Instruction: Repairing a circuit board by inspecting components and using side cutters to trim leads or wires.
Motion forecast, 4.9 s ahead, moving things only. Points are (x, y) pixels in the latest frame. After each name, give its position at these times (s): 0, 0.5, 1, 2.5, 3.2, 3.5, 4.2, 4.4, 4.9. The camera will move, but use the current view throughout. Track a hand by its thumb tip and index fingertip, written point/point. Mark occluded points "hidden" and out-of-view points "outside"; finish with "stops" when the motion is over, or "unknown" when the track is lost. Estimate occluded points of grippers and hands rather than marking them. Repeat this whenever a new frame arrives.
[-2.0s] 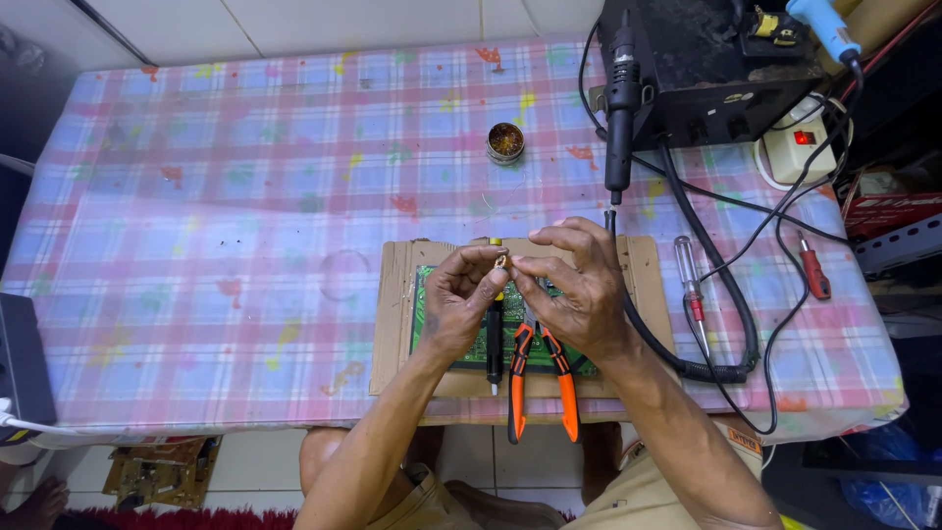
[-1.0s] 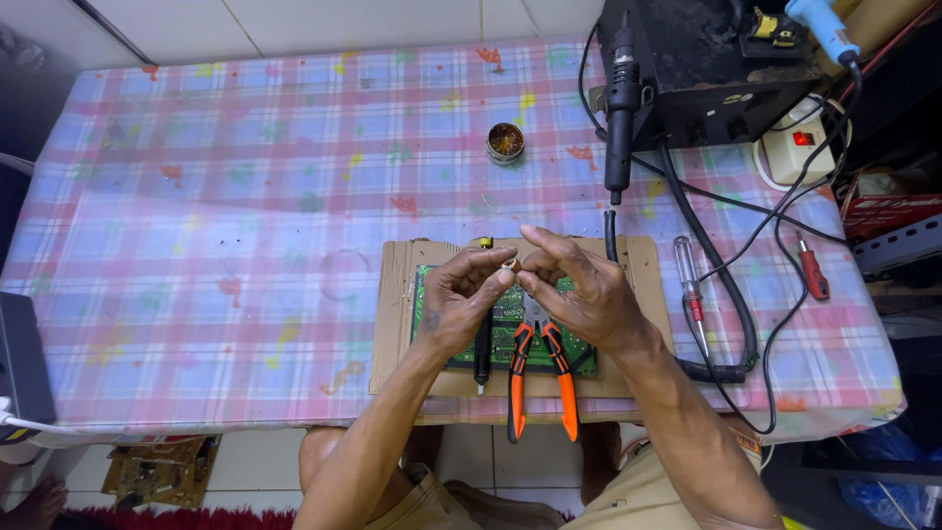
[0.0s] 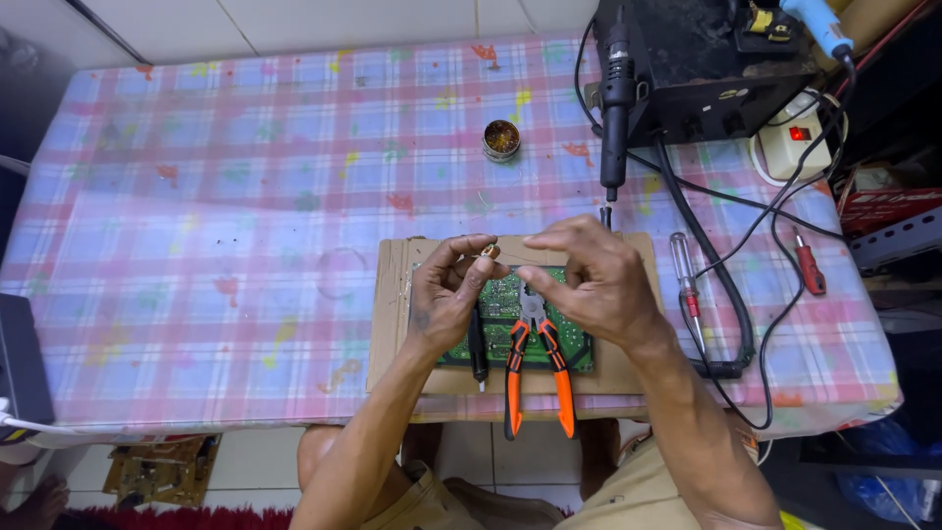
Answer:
small ring inductor with copper wire: (489, 252) (493, 256) (504, 257) (493, 252) (504, 262) (513, 267) (509, 269) (516, 275) (499, 256)
left hand: (486, 264)/(488, 241) (490, 265)/(492, 241) (504, 267)/(507, 242) (489, 262)/(491, 237) (503, 268)/(503, 239) (508, 277)/(512, 250) (504, 278)/(510, 255) (508, 284)/(516, 263) (493, 264)/(498, 243)
right hand: (528, 268)/(527, 242) (512, 266)/(501, 253) (513, 269)/(513, 233) (514, 267)/(505, 265) (522, 261)/(515, 255) (515, 293)/(537, 295) (527, 284)/(547, 303) (550, 265)/(563, 298) (573, 239)/(548, 230)

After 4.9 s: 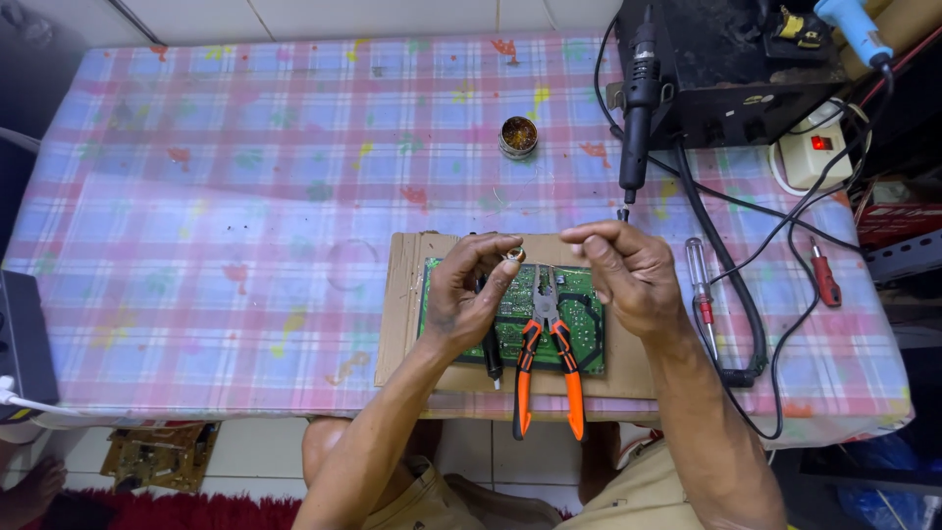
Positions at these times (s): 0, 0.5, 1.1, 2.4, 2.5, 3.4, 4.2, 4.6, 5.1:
small ring inductor with copper wire: (515, 255) (510, 250) (522, 259) (509, 249) (508, 251) (530, 263) (524, 258) (482, 233) (512, 255)
left hand: (508, 263)/(514, 241) (506, 260)/(510, 236) (523, 266)/(523, 241) (503, 260)/(509, 241) (503, 260)/(510, 240) (524, 274)/(526, 254) (518, 265)/(525, 248) (481, 242)/(486, 223) (507, 265)/(514, 244)
right hand: (591, 239)/(566, 229) (538, 263)/(523, 259) (539, 268)/(537, 229) (632, 268)/(638, 282) (588, 273)/(611, 288) (537, 278)/(536, 237) (528, 291)/(547, 302) (582, 293)/(606, 314) (530, 268)/(516, 259)

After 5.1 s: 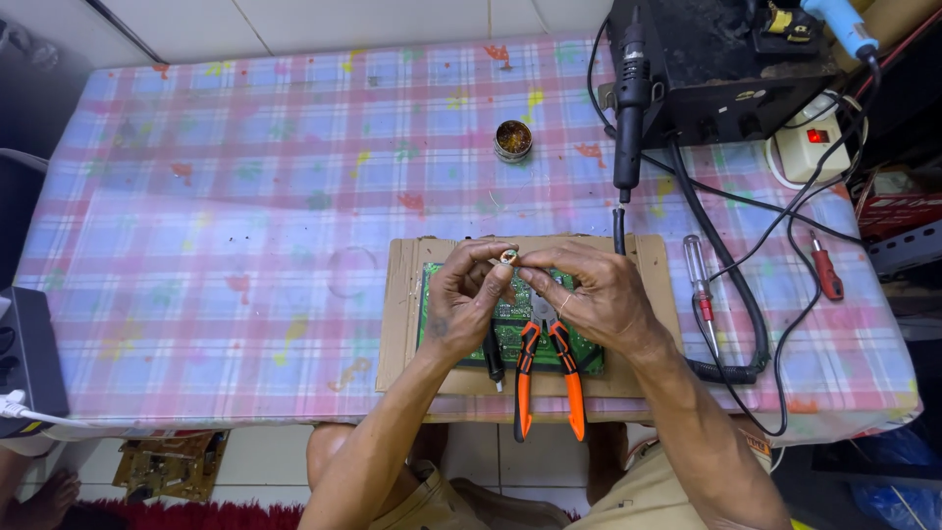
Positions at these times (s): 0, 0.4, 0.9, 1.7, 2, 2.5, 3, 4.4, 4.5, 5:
small ring inductor with copper wire: (508, 256) (503, 256) (511, 259) (515, 261) (507, 252) (491, 246) (516, 262) (473, 231) (466, 230) (505, 254)
left hand: (503, 266)/(510, 245) (496, 264)/(503, 246) (506, 268)/(510, 247) (513, 269)/(512, 244) (500, 258)/(505, 238) (486, 256)/(487, 236) (509, 272)/(510, 249) (466, 240)/(474, 225) (460, 238)/(468, 225) (500, 264)/(503, 243)
right hand: (525, 268)/(511, 260) (511, 324)/(513, 264) (523, 274)/(512, 275) (533, 265)/(518, 257) (528, 304)/(547, 306) (549, 310)/(535, 248) (524, 273)/(509, 273) (562, 316)/(593, 321) (545, 304)/(588, 316) (522, 266)/(509, 259)

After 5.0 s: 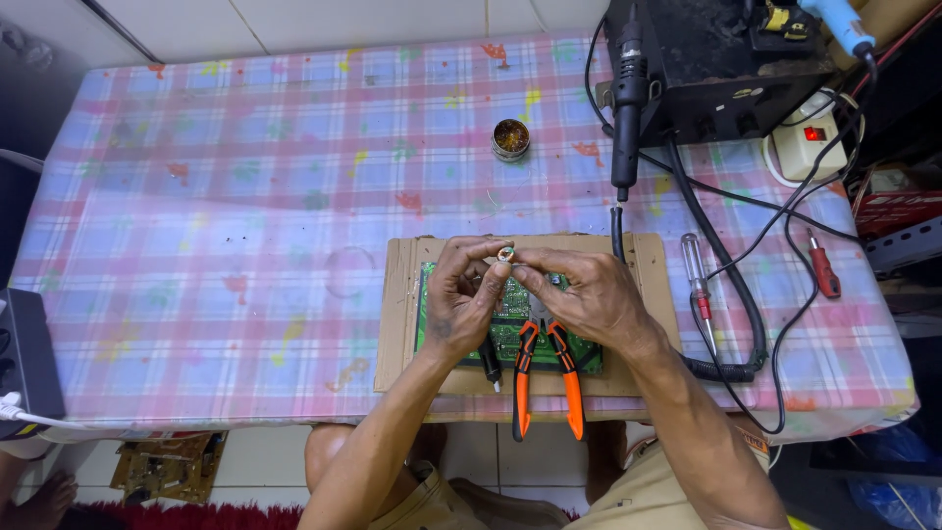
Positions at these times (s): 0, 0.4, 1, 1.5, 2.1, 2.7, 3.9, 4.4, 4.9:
small ring inductor with copper wire: (505, 253) (518, 259) (515, 261) (506, 254) (517, 268) (506, 267) (486, 276) stops
left hand: (500, 263)/(502, 242) (511, 269)/(511, 247) (511, 270)/(509, 247) (500, 260)/(503, 242) (511, 275)/(512, 255) (504, 276)/(510, 252) (496, 273)/(503, 272) stops
right hand: (522, 266)/(509, 259) (530, 273)/(516, 273) (532, 264)/(516, 253) (579, 301)/(583, 304) (548, 282)/(544, 259) (527, 284)/(512, 262) (521, 279)/(508, 281) (515, 280)/(507, 281) (512, 266)/(504, 272)

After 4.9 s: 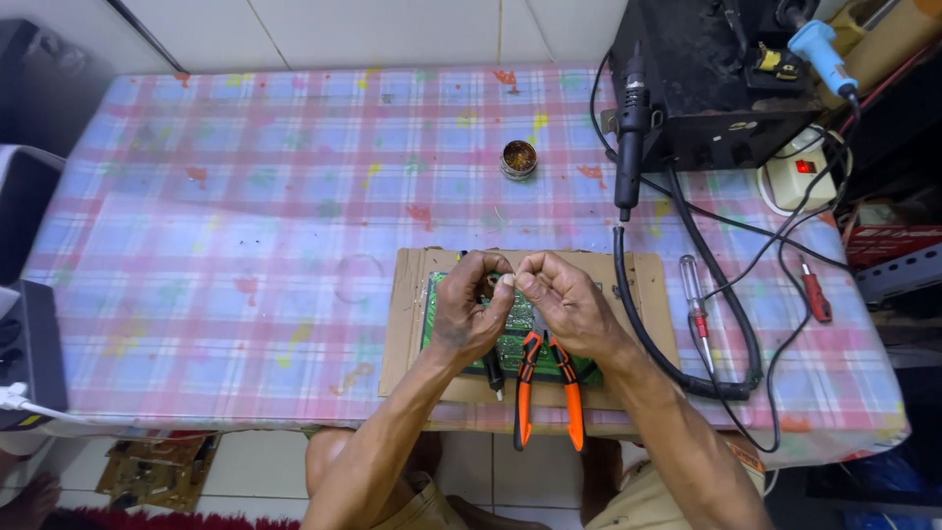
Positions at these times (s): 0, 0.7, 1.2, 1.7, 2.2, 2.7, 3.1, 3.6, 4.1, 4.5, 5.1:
small ring inductor with copper wire: (495, 280) (490, 278) (496, 287) (487, 258) (494, 262) (495, 261) (501, 260) (513, 263) (509, 271) stops
left hand: (504, 276)/(509, 277) (500, 274)/(505, 278) (508, 284)/(513, 285) (484, 258)/(482, 246) (497, 266)/(498, 250) (496, 263)/(499, 250) (495, 260)/(498, 243) (509, 272)/(510, 246) (512, 281)/(505, 255) stops
right hand: (518, 274)/(510, 279) (521, 272)/(507, 283) (532, 269)/(527, 269) (554, 225)/(548, 218) (537, 249)/(531, 216) (532, 257)/(519, 242) (514, 291)/(515, 253) (525, 277)/(516, 265) (515, 284)/(511, 257) (518, 279)/(516, 259) (515, 279)/(514, 271)

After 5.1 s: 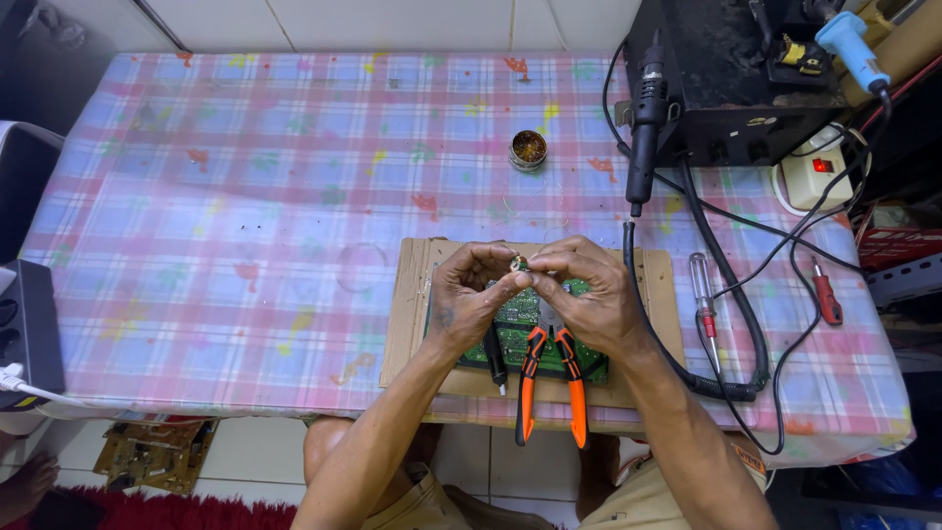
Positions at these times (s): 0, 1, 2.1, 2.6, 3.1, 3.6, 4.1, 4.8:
left hand: (528, 277)/(513, 250) (539, 279)/(526, 251) (535, 275)/(528, 252) (442, 256)/(414, 276) (430, 237)/(421, 246) (455, 264)/(438, 262) (457, 266)/(436, 270) (386, 237)/(380, 226)
right hand: (528, 274)/(527, 266) (538, 266)/(530, 257) (555, 257)/(553, 257) (544, 254)/(544, 252) (540, 250)/(538, 250) (536, 252)/(536, 252) (539, 251)/(538, 250) (543, 248)/(542, 248)

